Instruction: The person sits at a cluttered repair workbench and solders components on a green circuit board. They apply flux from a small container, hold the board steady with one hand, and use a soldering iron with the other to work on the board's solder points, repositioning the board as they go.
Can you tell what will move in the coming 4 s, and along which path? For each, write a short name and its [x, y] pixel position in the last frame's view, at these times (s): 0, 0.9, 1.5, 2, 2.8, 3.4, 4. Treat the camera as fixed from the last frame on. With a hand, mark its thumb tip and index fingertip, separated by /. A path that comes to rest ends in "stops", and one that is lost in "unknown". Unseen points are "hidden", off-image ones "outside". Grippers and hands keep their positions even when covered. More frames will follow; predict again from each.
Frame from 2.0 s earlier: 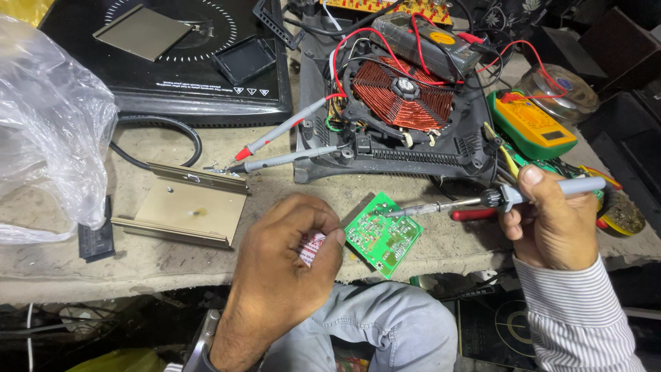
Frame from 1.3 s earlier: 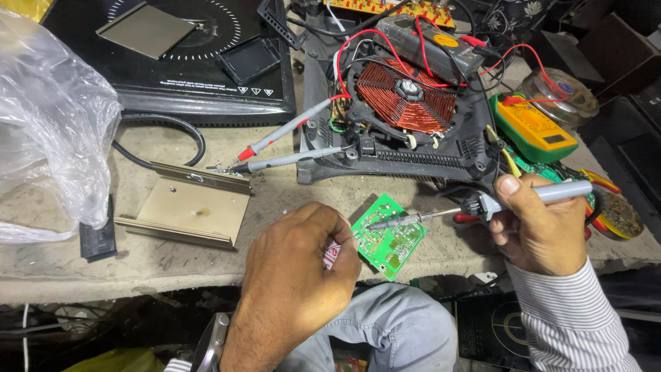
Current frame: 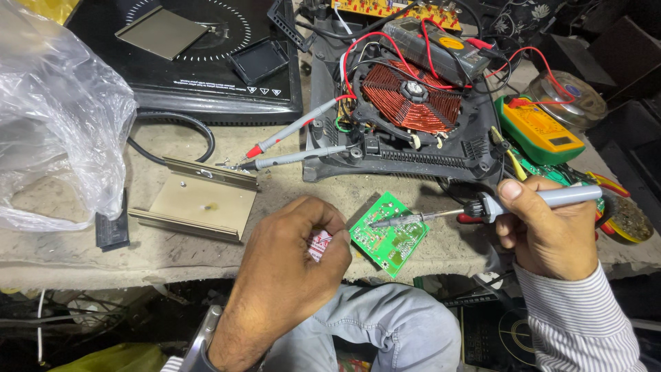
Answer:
grey soldering iron: [482, 208] [481, 210] [482, 212] [499, 204] [503, 296] [527, 262] [502, 271]
small red-and-white solder container: [319, 245] [341, 247] [342, 245] [326, 242] [383, 356] [305, 290] [307, 282]
left hand: [342, 236]/[334, 232] [351, 239]/[344, 236] [353, 242]/[346, 237] [344, 235]/[336, 233] [429, 355]/[417, 341] [346, 273]/[341, 267] [341, 267]/[334, 274]
right hand: [508, 186]/[513, 207] [510, 186]/[515, 211] [510, 191]/[517, 216] [540, 188]/[534, 212] [450, 352]/[523, 342] [557, 307]/[572, 275] [549, 281]/[531, 278]

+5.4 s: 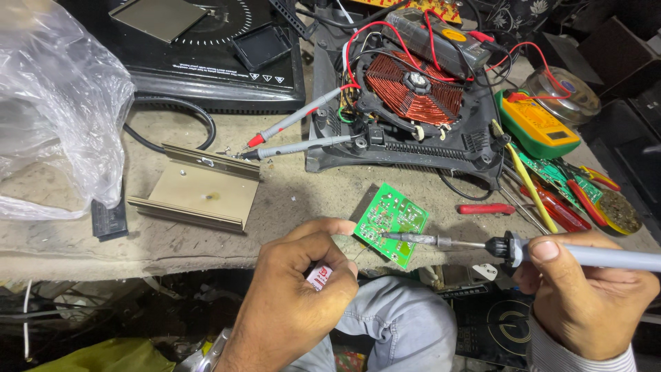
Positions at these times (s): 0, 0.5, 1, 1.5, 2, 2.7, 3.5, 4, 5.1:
small red-and-white solder container: [319, 276] [323, 274] [306, 270] [312, 272] [316, 274] [310, 274] [319, 275] [323, 273] [326, 274]
left hand: [344, 276]/[343, 280] [347, 270]/[338, 274] [337, 267]/[336, 265] [343, 269]/[337, 267] [342, 270]/[339, 271] [342, 273]/[343, 274] [345, 274]/[344, 276] [347, 270]/[342, 273] [352, 271]/[347, 271]
right hand: [545, 241]/[538, 255] [541, 241]/[536, 255] [566, 246]/[550, 258] [542, 247]/[531, 259] [542, 253]/[531, 258] [563, 251]/[546, 256] [539, 249]/[528, 254] [541, 248]/[530, 250] [545, 252]/[535, 254]

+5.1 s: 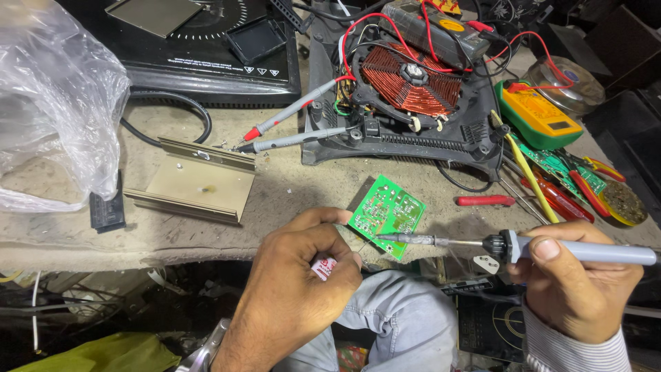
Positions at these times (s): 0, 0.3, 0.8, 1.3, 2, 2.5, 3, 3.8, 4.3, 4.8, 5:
grey soldering iron: [499, 246] [498, 247] [546, 228] [528, 232] [500, 227] [498, 240] [498, 244] [489, 243] [494, 243] [486, 231] [487, 231]
small red-and-white solder container: [323, 267] [325, 267] [307, 263] [304, 248] [318, 216] [325, 218] [333, 222] [320, 213] [320, 208] [327, 211] [328, 212]
left hand: [348, 263]/[344, 264] [349, 263]/[345, 263] [342, 257]/[338, 255] [342, 239]/[341, 239] [346, 208]/[338, 208] [352, 220]/[347, 220] [356, 222]/[347, 219] [350, 217]/[347, 214] stops
right hand: [546, 244]/[535, 247] [545, 247]/[535, 250] [600, 233]/[571, 245] [585, 259]/[557, 244] [551, 227]/[531, 234] [547, 240]/[529, 245] [552, 246]/[532, 250] [538, 246]/[522, 246] [547, 245]/[532, 246] [536, 231]/[521, 236] [539, 231]/[521, 231]

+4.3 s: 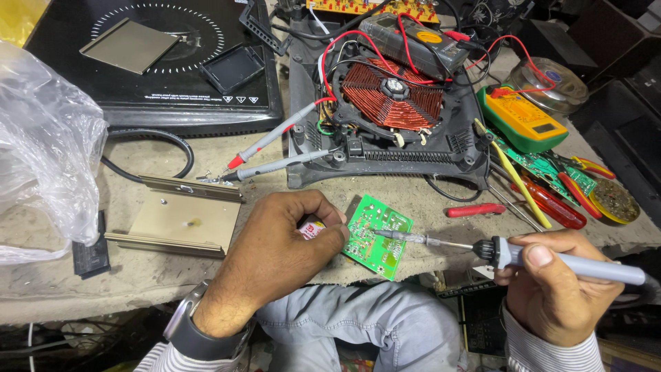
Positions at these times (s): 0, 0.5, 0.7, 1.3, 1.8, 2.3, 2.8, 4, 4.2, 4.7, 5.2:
grey soldering iron: [490, 250] [481, 238] [481, 238] [478, 223] [477, 226] [477, 224] [481, 228] [477, 236] [476, 237] [519, 223] [484, 252]
small red-and-white solder container: [311, 229] [317, 232] [319, 233] [326, 238] [333, 236] [308, 223] [319, 228] [331, 234] [331, 235] [304, 258] [384, 329]
left hand: [339, 234]/[333, 233] [340, 234]/[337, 232] [339, 235]/[336, 233] [345, 235]/[338, 233] [349, 232]/[343, 229] [335, 223]/[330, 223] [341, 226]/[335, 227] [348, 236]/[340, 233] [349, 234]/[339, 231] [343, 249]/[339, 246] [428, 328]/[420, 320]
right hand: [542, 250]/[527, 251] [530, 236]/[516, 241] [533, 237]/[515, 237] [522, 214]/[502, 217] [523, 222]/[504, 221] [527, 216]/[508, 218] [530, 220]/[515, 227] [528, 232]/[511, 234] [526, 235]/[510, 237] [576, 252]/[553, 234] [445, 319]/[516, 269]

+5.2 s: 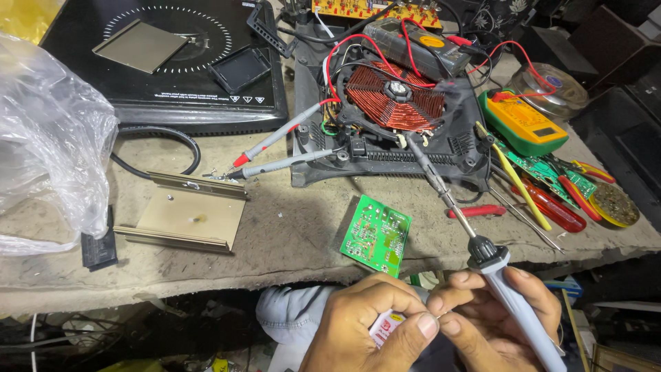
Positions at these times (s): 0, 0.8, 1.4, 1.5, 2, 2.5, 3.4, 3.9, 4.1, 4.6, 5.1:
grey soldering iron: [484, 253] [503, 241] [487, 250] [488, 251] [489, 247] [498, 234] [497, 228] [485, 228] [491, 208] [468, 196] [469, 190]
small red-and-white solder container: [385, 328] [305, 244] [306, 245] [307, 245] [314, 246] [304, 216] [304, 223] [297, 229] [298, 230] [303, 228] [307, 229]
left hand: [429, 326]/[420, 319] [336, 238]/[330, 246] [333, 243]/[327, 251] [334, 244]/[328, 250] [336, 243]/[330, 245] [336, 214]/[333, 225] [331, 222]/[331, 233] [325, 228]/[322, 239] [325, 230]/[320, 240] [333, 229]/[326, 234] [339, 231]/[328, 239]
right hand: [446, 319]/[516, 270] [557, 270]/[544, 251] [539, 259]/[521, 253] [539, 259]/[521, 253] [545, 259]/[522, 248] [558, 240]/[530, 239] [555, 230]/[531, 235] [540, 223]/[519, 226] [546, 193]/[518, 205] [515, 173]/[492, 186] [510, 169]/[492, 178]

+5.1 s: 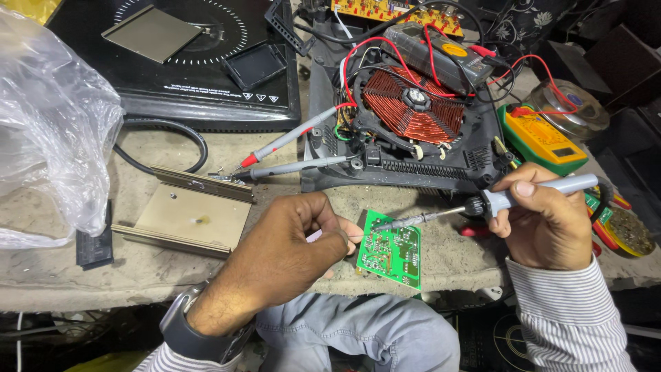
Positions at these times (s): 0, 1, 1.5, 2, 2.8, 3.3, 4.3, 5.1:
grey soldering iron: [480, 206] [475, 201] hidden hidden [515, 251] [493, 259] [502, 244] [502, 261]
small green circuit board: [390, 250] [392, 258] [397, 245] [389, 235] [374, 257] [377, 258] [381, 257] [382, 257]
small red-and-white solder container: [313, 236] [316, 236] [331, 298] hidden hidden [321, 255] [331, 253] [334, 252]
left hand: [346, 241]/[333, 248] [343, 244]/[329, 252] [357, 269]/[359, 266] [357, 270]/[358, 263] [349, 243]/[338, 240] [354, 252]/[340, 250] [361, 246]/[348, 248] [358, 247]/[350, 246]
right hand: [526, 188]/[505, 195] [518, 180]/[497, 188] [454, 169]/[440, 166] unknown

